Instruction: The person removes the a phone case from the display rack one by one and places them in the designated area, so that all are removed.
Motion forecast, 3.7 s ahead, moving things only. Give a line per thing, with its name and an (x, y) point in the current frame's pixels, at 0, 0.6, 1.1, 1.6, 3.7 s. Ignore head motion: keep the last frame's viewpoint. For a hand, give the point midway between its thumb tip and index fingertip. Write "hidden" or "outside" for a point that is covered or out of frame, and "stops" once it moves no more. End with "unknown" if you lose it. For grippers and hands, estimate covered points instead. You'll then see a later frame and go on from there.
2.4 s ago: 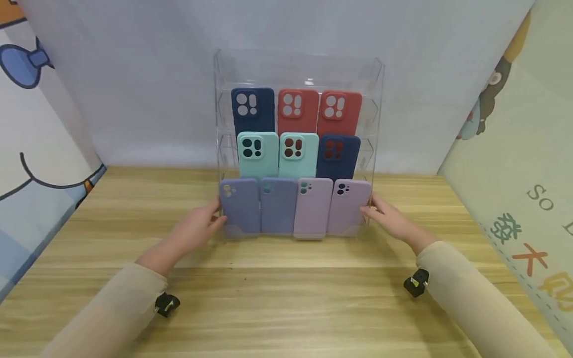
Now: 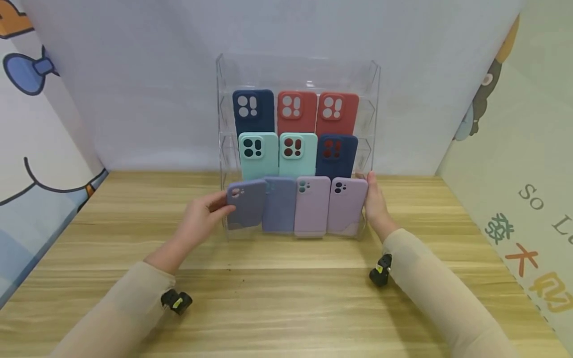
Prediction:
blue-purple phone case: (245, 205) (226, 201) (217, 223) (194, 242) (117, 273)
left hand: (236, 199) (214, 189) (203, 207) (183, 221) (117, 252)

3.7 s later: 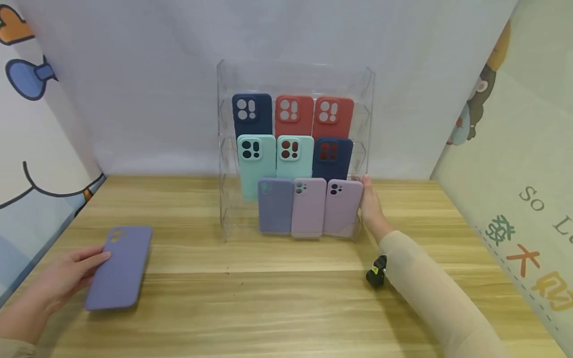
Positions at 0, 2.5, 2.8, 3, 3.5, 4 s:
blue-purple phone case: (120, 267) hidden (97, 286) stops

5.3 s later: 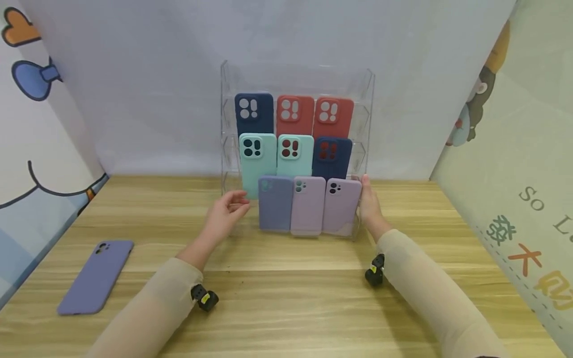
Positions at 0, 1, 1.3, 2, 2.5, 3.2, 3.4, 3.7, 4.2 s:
blue-purple phone case: (276, 204) (275, 204) (275, 206) (274, 202) (267, 213) (264, 223) (261, 225) (258, 228) (248, 236)
left hand: (247, 199) (259, 200) (261, 202) (259, 196) (253, 205) (250, 212) (247, 214) (243, 216) (234, 222)

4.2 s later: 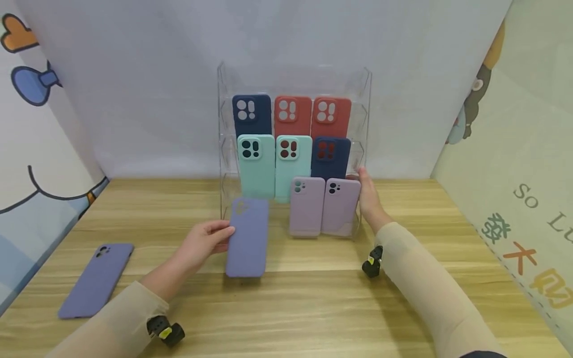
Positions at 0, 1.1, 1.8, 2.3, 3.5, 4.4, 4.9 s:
blue-purple phone case: (248, 237) (222, 246) (206, 251) (196, 254) (160, 267) (139, 278) (136, 279)
left hand: (233, 223) (210, 229) (195, 234) (185, 237) (152, 249) (138, 260) (132, 259)

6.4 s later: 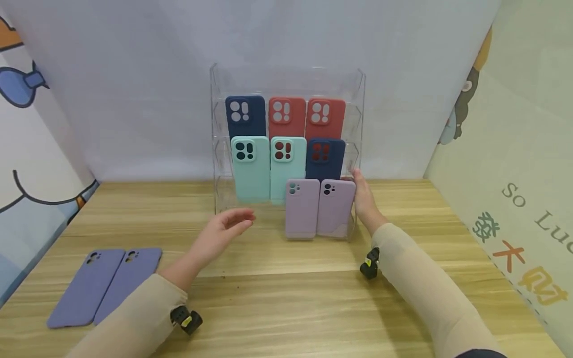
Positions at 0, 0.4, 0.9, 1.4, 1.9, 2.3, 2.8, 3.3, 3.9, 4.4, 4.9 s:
lilac-pink phone case: (303, 209) (303, 209) (303, 209) (303, 209) (297, 204) (289, 202) (281, 217) (265, 229) (248, 240) (238, 244) (223, 250)
left hand: (251, 215) (268, 207) (279, 205) (285, 208) (281, 202) (274, 201) (265, 213) (249, 225) (232, 233) (224, 236) (210, 240)

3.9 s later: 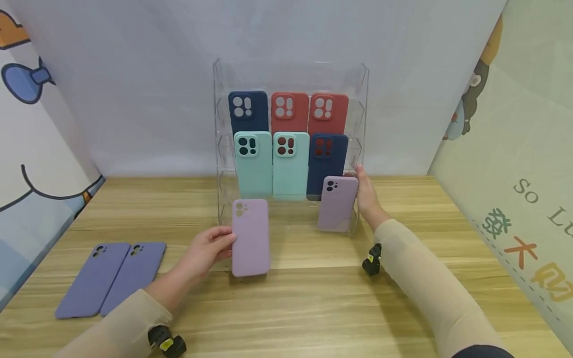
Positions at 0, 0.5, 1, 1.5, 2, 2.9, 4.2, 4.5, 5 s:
lilac-pink phone case: (251, 237) (241, 240) (226, 247) (205, 252) (192, 259) (182, 267) (170, 278) stops
left hand: (235, 230) (226, 233) (213, 236) (194, 241) (181, 247) (173, 253) (163, 261) (160, 260) (170, 256)

